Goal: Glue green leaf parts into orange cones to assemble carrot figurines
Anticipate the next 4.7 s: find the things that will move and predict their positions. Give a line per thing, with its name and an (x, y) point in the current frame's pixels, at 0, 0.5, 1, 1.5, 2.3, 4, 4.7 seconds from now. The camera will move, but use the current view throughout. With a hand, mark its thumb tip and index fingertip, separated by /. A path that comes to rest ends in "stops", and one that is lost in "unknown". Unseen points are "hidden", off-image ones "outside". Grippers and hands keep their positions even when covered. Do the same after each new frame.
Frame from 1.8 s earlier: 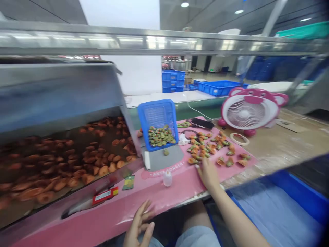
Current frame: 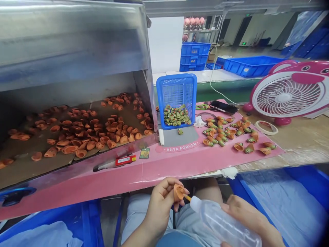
clear plastic glue bottle: (225, 203) (222, 216) (222, 216) (225, 216) (223, 212) (222, 213) hidden

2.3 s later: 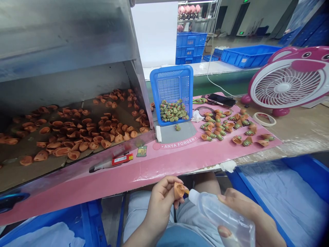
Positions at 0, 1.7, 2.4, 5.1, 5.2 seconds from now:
clear plastic glue bottle: (223, 216) (221, 214) hidden (166, 139) (166, 139)
orange cone: (179, 190) (177, 185) (178, 187) hidden (172, 182)
green leaf part: (178, 128) (178, 128) (178, 128) (186, 138) (191, 144)
right hand: (222, 224)/(223, 200) (216, 215)/(220, 197) unknown

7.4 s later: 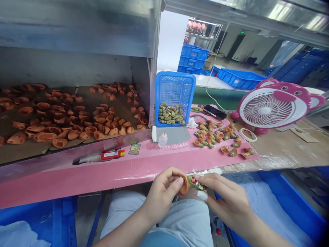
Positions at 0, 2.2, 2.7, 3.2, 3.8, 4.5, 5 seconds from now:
orange cone: (184, 185) (133, 200) (167, 187) (170, 194) (169, 195) (169, 195) (166, 190)
green leaf part: (196, 183) (143, 195) (176, 186) (182, 204) (180, 201) (181, 203) (175, 193)
left hand: (183, 177)/(187, 180) (131, 198)/(137, 186) (160, 195)/(166, 186) (170, 200)/(169, 180) (172, 202)/(171, 182) (171, 204)/(170, 183) (170, 192)/(169, 181)
right hand: (202, 191)/(195, 181) (160, 199)/(146, 195) (176, 183)/(174, 185) (186, 215)/(182, 199) (183, 209)/(179, 199) (185, 211)/(179, 200) (177, 198)/(174, 190)

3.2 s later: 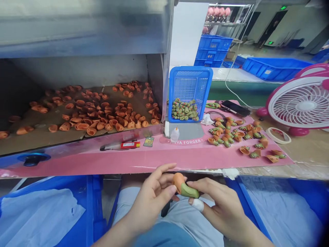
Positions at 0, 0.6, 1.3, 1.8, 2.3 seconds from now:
orange cone: (178, 181) (177, 182) (177, 182) (175, 179) (186, 173)
green leaf part: (190, 191) (188, 189) (189, 191) (184, 183) (194, 177)
left hand: (178, 185)/(178, 169) (180, 188)/(180, 171) (179, 190)/(179, 172) (179, 181)/(179, 172) (178, 175)/(177, 168)
right hand: (193, 202)/(189, 186) (190, 197)/(186, 187) (192, 199)/(187, 188) (186, 187)/(183, 181) (195, 178)/(193, 174)

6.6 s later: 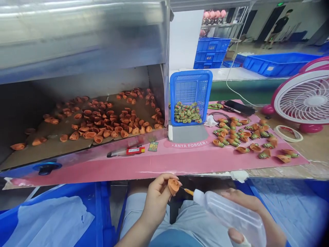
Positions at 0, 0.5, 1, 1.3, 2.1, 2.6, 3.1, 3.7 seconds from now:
clear plastic glue bottle: (230, 215) (213, 211) (210, 209) (208, 208) (206, 208) (207, 206) (207, 205) (208, 209)
right hand: (231, 229)/(229, 196) (214, 218)/(214, 198) (212, 216)/(213, 196) (210, 214)/(211, 195) (207, 212)/(208, 196) (207, 211)/(208, 195) (207, 212)/(209, 194) (206, 215)/(208, 198)

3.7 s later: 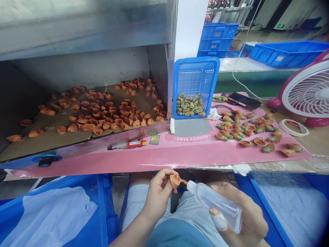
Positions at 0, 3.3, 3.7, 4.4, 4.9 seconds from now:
clear plastic glue bottle: (215, 203) (175, 138) stops
orange cone: (175, 181) (167, 168) (186, 175) (187, 179) (187, 180)
green leaf part: hidden (205, 136) (202, 176) (196, 180) (196, 181)
left hand: (176, 178)/(178, 175) (171, 165)/(170, 165) (186, 174)/(189, 172) (188, 175)/(190, 176) (190, 176)/(191, 178)
right hand: (212, 209)/(215, 192) (211, 142)/(204, 130) (210, 182)/(200, 168) (208, 186)/(195, 178) (207, 188)/(195, 179)

